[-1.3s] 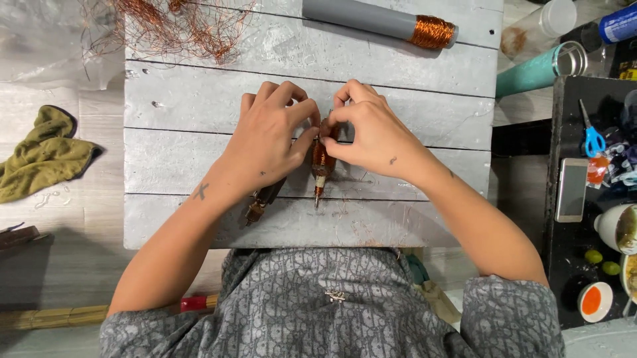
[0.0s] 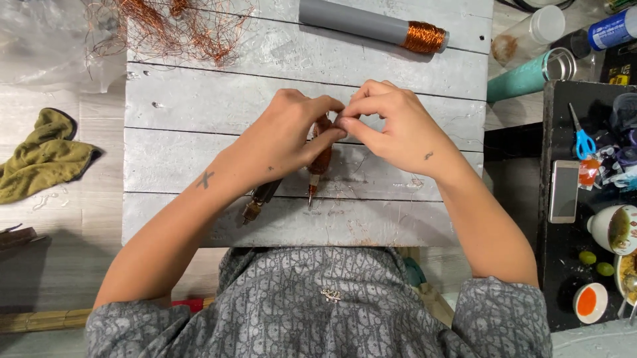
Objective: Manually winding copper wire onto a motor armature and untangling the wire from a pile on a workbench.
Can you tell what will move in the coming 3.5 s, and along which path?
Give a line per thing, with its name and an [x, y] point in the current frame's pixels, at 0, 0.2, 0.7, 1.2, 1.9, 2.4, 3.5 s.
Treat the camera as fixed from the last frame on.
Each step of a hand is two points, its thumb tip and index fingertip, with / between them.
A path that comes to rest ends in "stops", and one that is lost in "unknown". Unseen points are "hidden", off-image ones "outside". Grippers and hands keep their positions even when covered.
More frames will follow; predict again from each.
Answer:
thin copper wire strand: hidden hidden [368, 136] [379, 139] [371, 123] [371, 123] [380, 118]
left hand: [337, 133]/[342, 118] [335, 119]/[335, 123] [319, 110]/[322, 117] [309, 124]/[303, 129] [315, 106]/[314, 119] [310, 108]/[303, 129] [309, 117]/[299, 128]
right hand: [349, 123]/[340, 134] [348, 152]/[363, 124] [418, 134]/[401, 130] [424, 110]/[416, 110] [371, 100]/[375, 83] [324, 134]/[327, 126] [331, 233]/[322, 204]

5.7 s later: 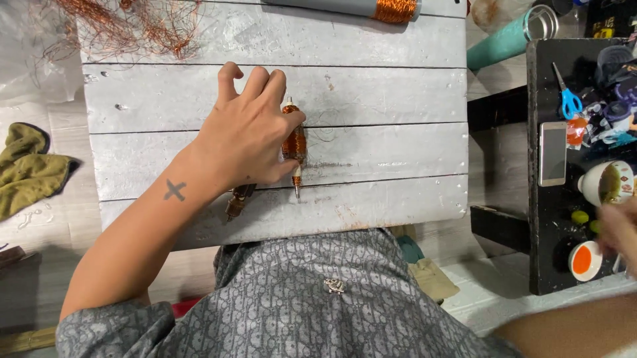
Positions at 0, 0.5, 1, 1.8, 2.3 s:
thin copper wire strand: [338, 141] [366, 141] [350, 156] [336, 151] [337, 148]
right hand: [572, 197]/[583, 228] [515, 174]/[518, 179] [412, 181]/[406, 174] [583, 273]/[592, 282] [493, 200]/[499, 196]

